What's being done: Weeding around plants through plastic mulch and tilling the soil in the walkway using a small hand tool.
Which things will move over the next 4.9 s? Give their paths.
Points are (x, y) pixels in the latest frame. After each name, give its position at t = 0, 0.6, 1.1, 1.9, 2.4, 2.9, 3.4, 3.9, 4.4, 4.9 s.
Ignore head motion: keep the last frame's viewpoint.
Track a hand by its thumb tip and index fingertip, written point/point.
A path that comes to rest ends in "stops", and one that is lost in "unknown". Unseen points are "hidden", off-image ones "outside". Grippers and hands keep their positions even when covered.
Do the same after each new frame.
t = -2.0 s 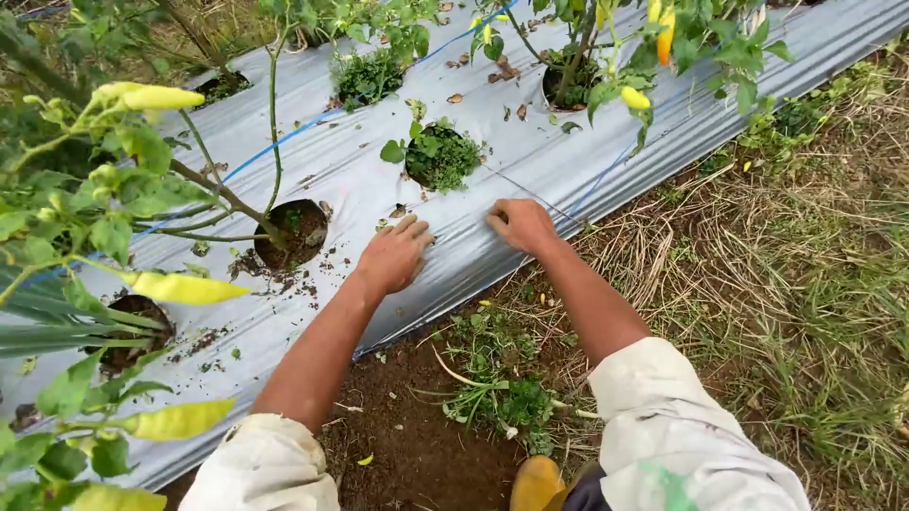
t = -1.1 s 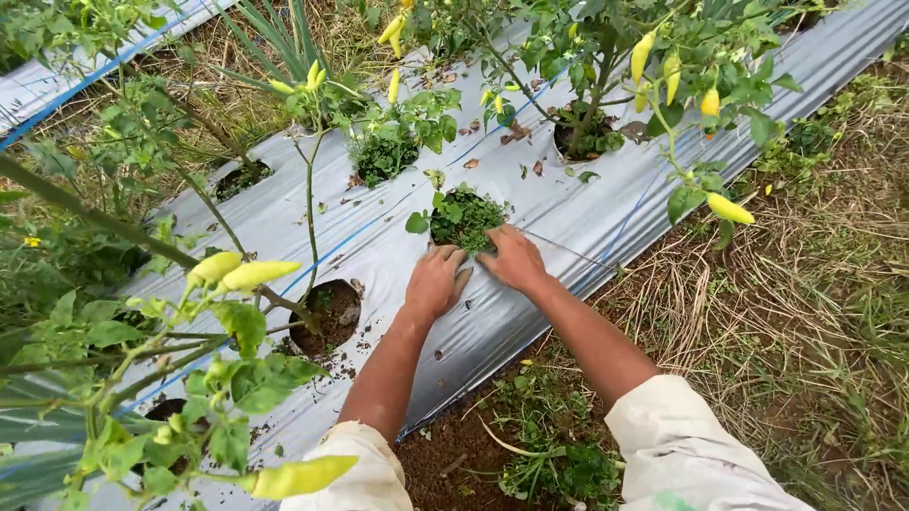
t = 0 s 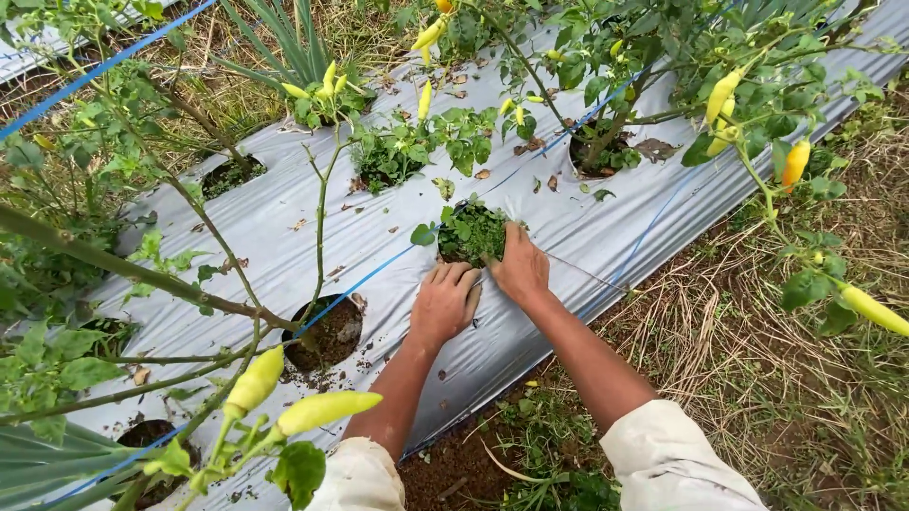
leafy weed clump with broad leaves: (473, 231) (475, 235) (495, 225) (470, 233) (467, 234) (467, 230) (468, 229) (458, 230) (450, 233) (451, 243)
right hand: (485, 257)/(502, 232) (497, 257)/(499, 247) (518, 213)/(525, 216) (490, 267)/(492, 239) (489, 267)/(474, 244) (482, 257)/(496, 215) (482, 247)/(496, 226) (478, 247)/(480, 217) (462, 257)/(463, 220) (463, 260)/(459, 233)

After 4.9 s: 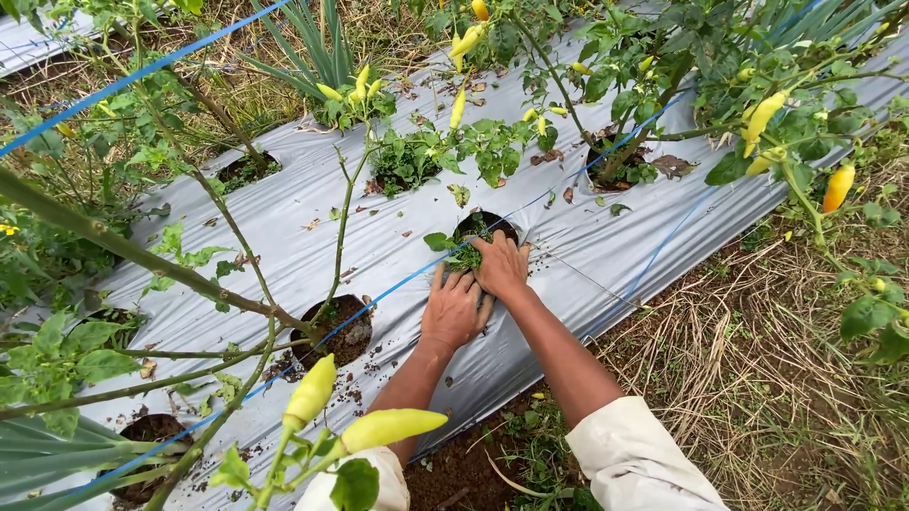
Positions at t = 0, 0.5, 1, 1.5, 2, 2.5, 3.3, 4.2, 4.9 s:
leafy weed clump with broad leaves: (463, 251) (502, 219) (471, 226) (458, 234) (493, 234) (473, 248) (467, 249) (491, 233) (470, 230)
right hand: (475, 268)/(472, 241) (495, 230)/(519, 226) (472, 241)/(484, 224) (463, 261)/(473, 232) (486, 245)/(507, 232) (476, 259)/(491, 239) (475, 265)/(478, 241) (489, 258)/(512, 243) (480, 254)/(487, 231)

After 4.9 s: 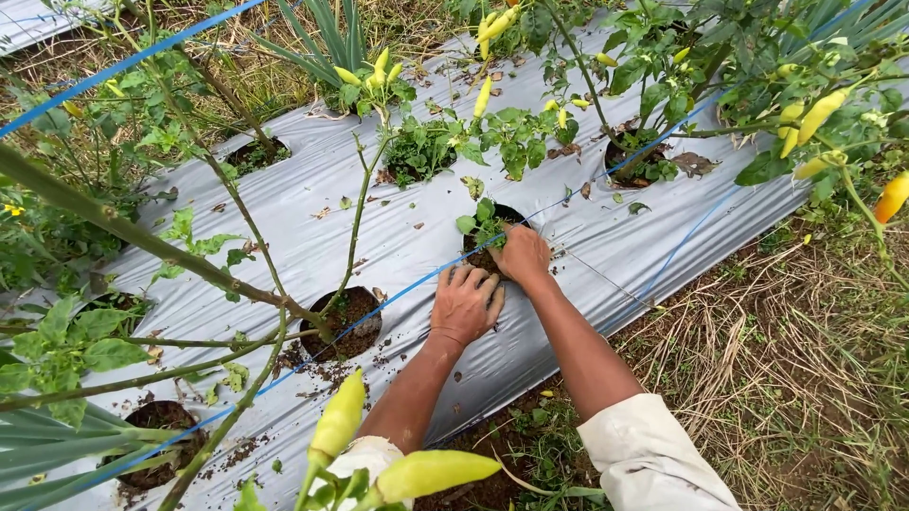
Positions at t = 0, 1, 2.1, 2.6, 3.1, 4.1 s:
leafy weed clump with broad leaves: (484, 224) (502, 231) (576, 269) (641, 327) (605, 434) (605, 434)
left hand: (500, 288)/(495, 281) (501, 290)/(500, 278) (540, 304)/(536, 295) (614, 344)/(609, 340) (639, 375)/(633, 375) (502, 256)/(498, 242)
right hand: (493, 250)/(501, 226) (506, 255)/(522, 228) (580, 304)/(607, 283) (652, 404)/(674, 363) (688, 479)/(673, 409) (586, 295)/(581, 283)

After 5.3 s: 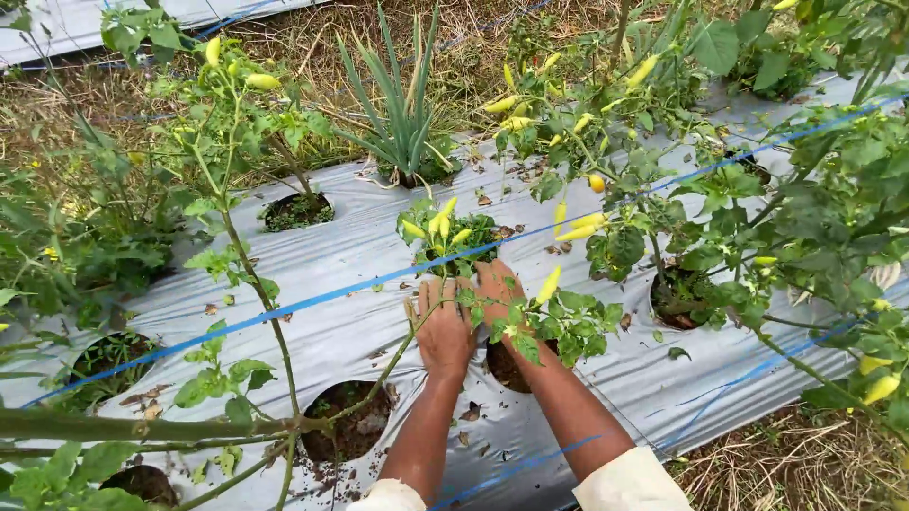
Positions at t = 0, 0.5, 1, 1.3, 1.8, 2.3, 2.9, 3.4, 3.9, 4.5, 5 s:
small-leaved weed clump: (463, 243) (466, 244) (465, 239) (465, 239) (463, 242) (454, 245) (457, 251) (460, 253) (463, 248) (492, 230) (453, 252)
right hand: (475, 268)/(476, 287) (483, 248)/(489, 252) (467, 269)/(474, 261) (452, 270)/(463, 257) (472, 264)/(489, 250) (470, 216)/(482, 243) (476, 270)/(499, 248) (465, 258)/(473, 235) (504, 259)/(471, 243) (479, 262)/(510, 242) (461, 265)/(477, 240)

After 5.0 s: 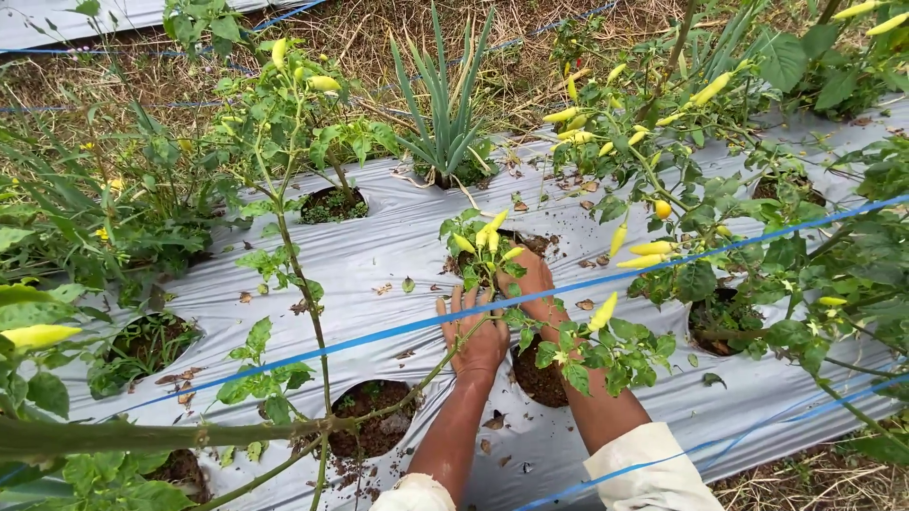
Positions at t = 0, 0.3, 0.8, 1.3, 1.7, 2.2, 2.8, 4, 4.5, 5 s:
small-leaved weed clump: (491, 255) (483, 256) (506, 245) (528, 258) (537, 287) (619, 369) (683, 458) outside stops
left hand: (496, 309)/(489, 293) (495, 308)/(485, 295) (497, 308)/(490, 289) (496, 305)/(492, 297) (502, 310)/(497, 307) (525, 330)/(523, 322) (628, 491)/(626, 480) outside outside outside
right hand: (499, 269)/(516, 245) (493, 263)/(500, 257) (502, 248)/(516, 251) (518, 277)/(528, 262) (533, 323)/(537, 329) (664, 401)/(652, 423) outside outside outside outside

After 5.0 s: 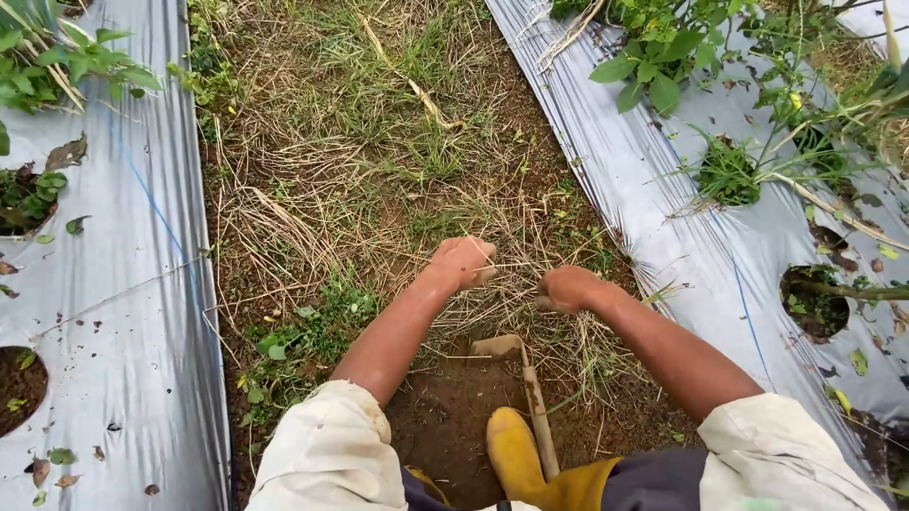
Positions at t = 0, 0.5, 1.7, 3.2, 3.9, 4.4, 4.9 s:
small hand hoe with wooden handle: (533, 393) (533, 393) (603, 375) (675, 474) (727, 385) (674, 424) (668, 424)
bunch of dry straw: (594, 341) (594, 341) (594, 341) (603, 374) (535, 379) (540, 384) (544, 383)
left hand: (492, 268)/(490, 265) (559, 300)/(550, 301) (622, 272)/(615, 273) (673, 382)/(684, 332) (572, 370)/(582, 370) (589, 377)/(605, 362) (614, 390)/(605, 362)
right hand: (535, 303)/(540, 299) (542, 392)/(527, 369) (587, 387)/(592, 366) (663, 501)/(670, 488) (687, 418)/(697, 417) (614, 438)/(626, 445) (597, 441)/(602, 452)

